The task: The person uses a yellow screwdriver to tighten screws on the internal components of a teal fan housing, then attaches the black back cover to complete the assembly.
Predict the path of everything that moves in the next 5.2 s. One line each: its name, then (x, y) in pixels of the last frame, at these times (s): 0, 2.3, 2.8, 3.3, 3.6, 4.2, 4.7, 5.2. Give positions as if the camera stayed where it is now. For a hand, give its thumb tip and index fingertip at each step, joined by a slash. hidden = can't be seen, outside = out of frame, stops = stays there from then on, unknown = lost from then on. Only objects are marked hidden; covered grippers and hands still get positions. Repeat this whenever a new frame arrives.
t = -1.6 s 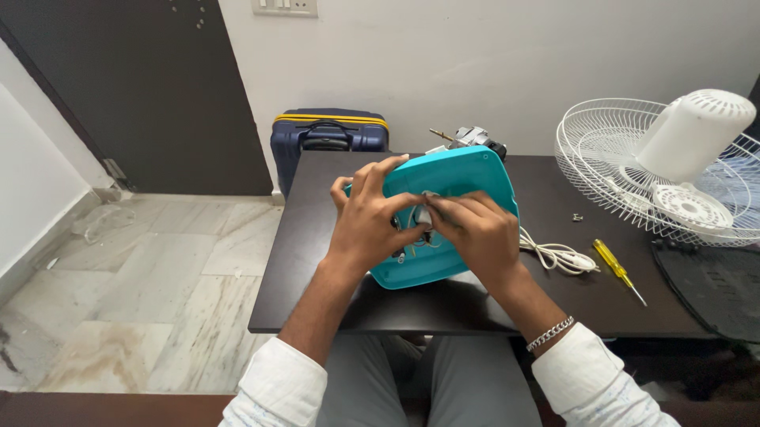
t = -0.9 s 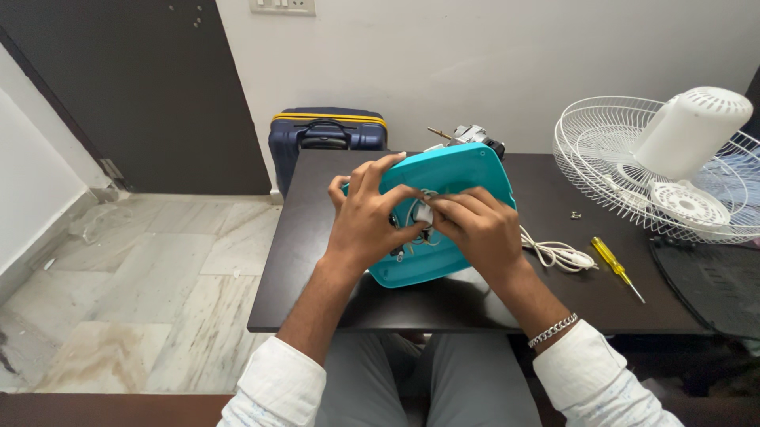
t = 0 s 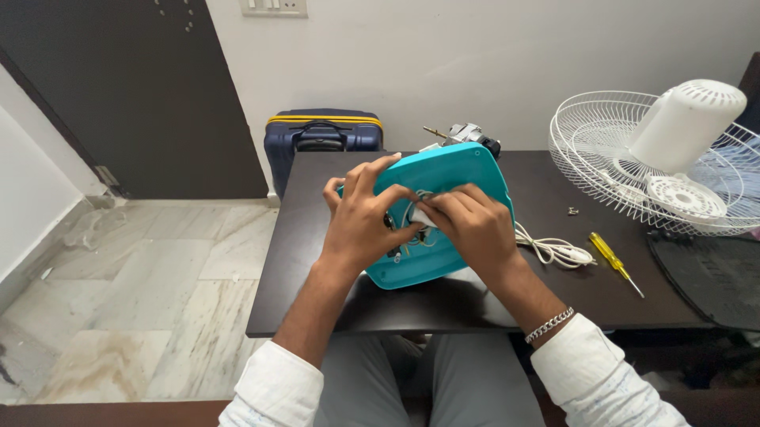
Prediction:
left hand: (421, 231)/(412, 204) (424, 211)/(420, 204) (425, 212)/(421, 203) (424, 215)/(422, 202) (428, 226)/(418, 199) stops

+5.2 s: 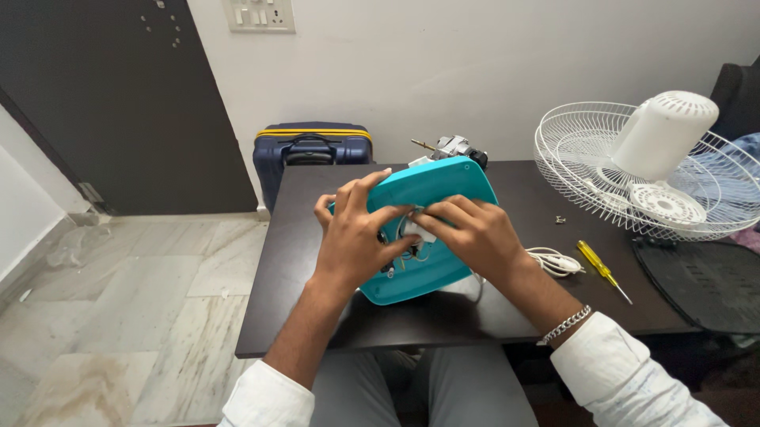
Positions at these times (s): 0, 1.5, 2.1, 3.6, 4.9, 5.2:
yellow screwdriver: (603, 269) (603, 269) hidden (440, 248) (429, 253) (426, 258)
left hand: (420, 247)/(409, 215) (421, 244)/(409, 219) (419, 250)/(420, 226) (419, 245)/(414, 217) (416, 233)/(411, 226) (411, 237)/(410, 231)
right hand: (434, 228)/(416, 214) (423, 222)/(430, 219) (564, 227)/(573, 224) (426, 249)/(442, 246) (420, 261)/(410, 254) (433, 260)/(404, 248)

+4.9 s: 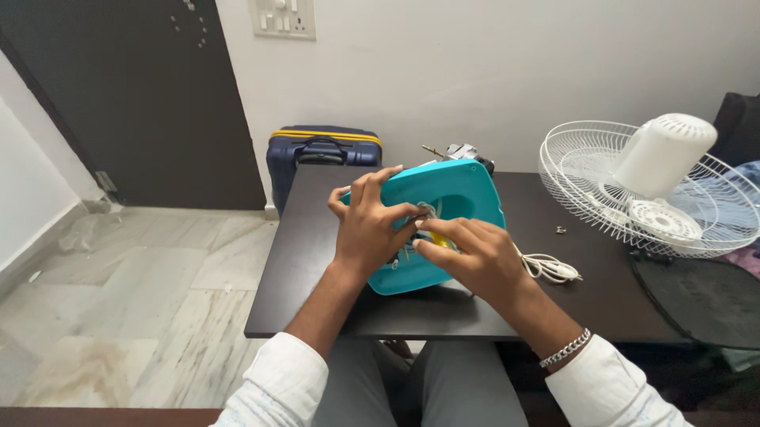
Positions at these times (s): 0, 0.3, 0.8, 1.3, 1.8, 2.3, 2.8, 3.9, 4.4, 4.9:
yellow screwdriver: (437, 238) (434, 244) (436, 249) (437, 254) (439, 260) (435, 253) (436, 259) (447, 253) (441, 255) (446, 261)
right hand: (427, 248)/(419, 240) (439, 247)/(414, 233) (425, 275)/(404, 261) (417, 279)/(408, 261) (424, 270)/(412, 262) (422, 278)/(410, 272) (431, 271)/(420, 263) (435, 270)/(429, 258) (435, 273)/(420, 269) (436, 276)/(425, 266)

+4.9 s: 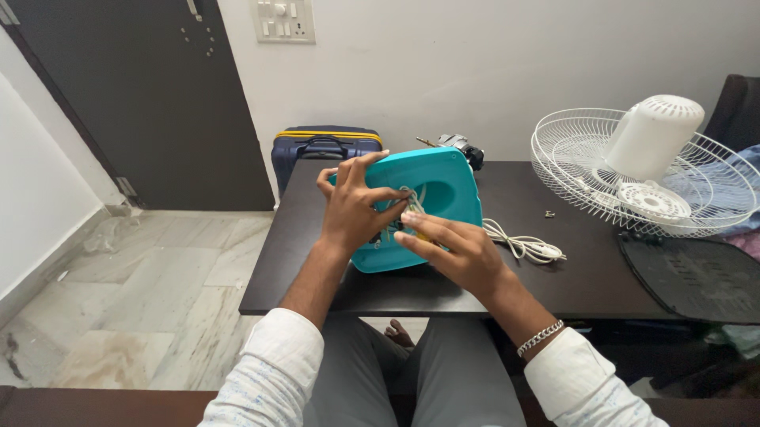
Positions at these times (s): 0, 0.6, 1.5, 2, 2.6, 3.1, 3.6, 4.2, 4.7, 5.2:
yellow screwdriver: (414, 222) (413, 219) (411, 215) (409, 219) (413, 223) (412, 223) (415, 219) (420, 221) (424, 226) (471, 211)
right hand: (412, 242)/(400, 230) (409, 240)/(396, 222) (412, 246)/(396, 234) (407, 238)/(398, 224) (410, 235)/(401, 230) (412, 239)/(399, 231) (411, 243)/(402, 235) (414, 249)/(406, 243) (415, 244)/(411, 237) (458, 236)/(467, 234)

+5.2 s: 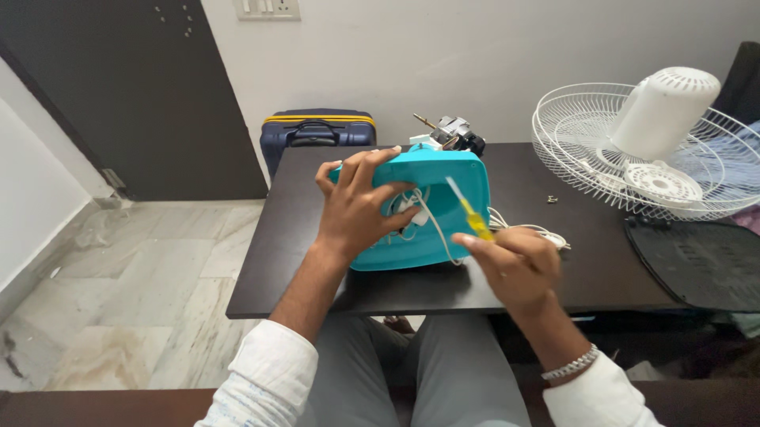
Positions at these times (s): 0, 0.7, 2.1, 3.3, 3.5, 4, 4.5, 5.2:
yellow screwdriver: (471, 213) (589, 242) (608, 256) stops
black back cover: (703, 262) (703, 262) (703, 262) (703, 262) (703, 262) (703, 262) (725, 258) (711, 278)
left hand: (417, 213)/(406, 195) (411, 209)/(403, 195) (350, 221)/(337, 183) (349, 223)/(329, 182) (349, 228)/(331, 182) (347, 214)/(314, 175) (369, 193)/(344, 171) (490, 277)/(485, 257)
right hand: (457, 239)/(467, 238) (592, 250)/(591, 238) (487, 277)/(489, 247) (503, 210)/(501, 198) (504, 210)/(504, 192) (604, 219)/(607, 214) (668, 249)/(683, 238) outside

